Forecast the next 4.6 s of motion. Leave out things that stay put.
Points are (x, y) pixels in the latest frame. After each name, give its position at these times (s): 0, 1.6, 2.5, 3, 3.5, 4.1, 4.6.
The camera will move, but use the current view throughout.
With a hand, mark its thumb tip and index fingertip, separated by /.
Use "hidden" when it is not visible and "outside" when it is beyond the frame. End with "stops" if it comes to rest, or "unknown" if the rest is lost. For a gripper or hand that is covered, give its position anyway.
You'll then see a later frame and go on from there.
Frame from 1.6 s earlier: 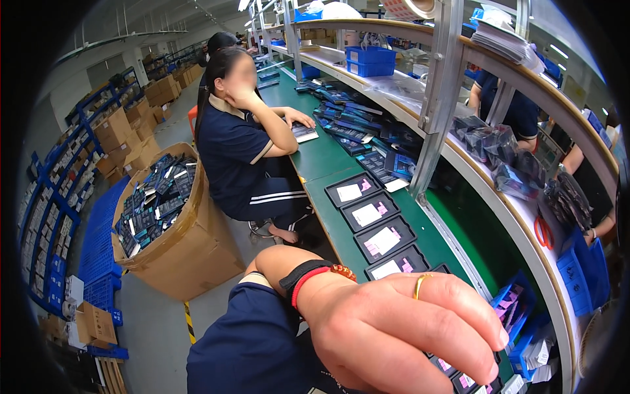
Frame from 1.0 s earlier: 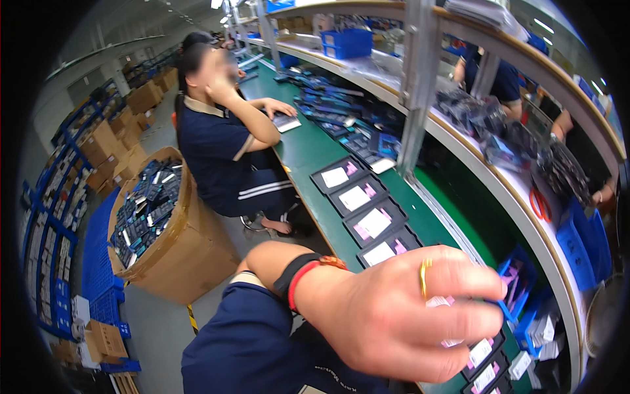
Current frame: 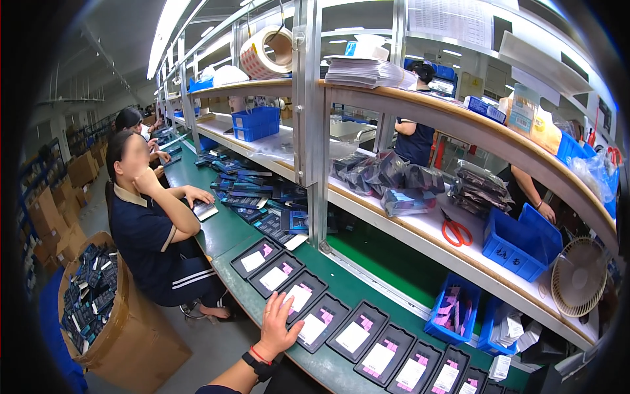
left hand: (303, 324)/(293, 301) (289, 316)/(283, 308) stops

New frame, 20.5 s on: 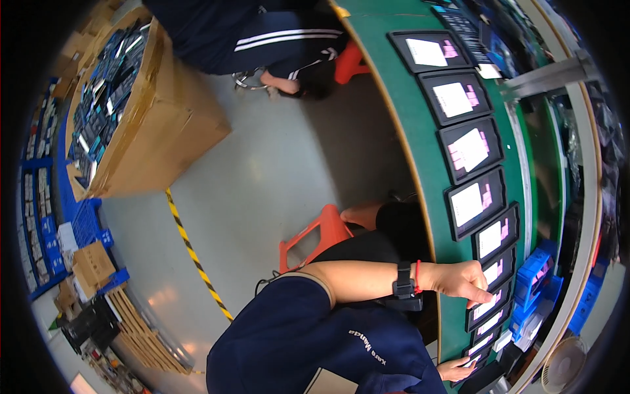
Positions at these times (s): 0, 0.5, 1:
left hand: (487, 302)/(463, 308) (472, 278)/(445, 287) (459, 241)/(424, 261)

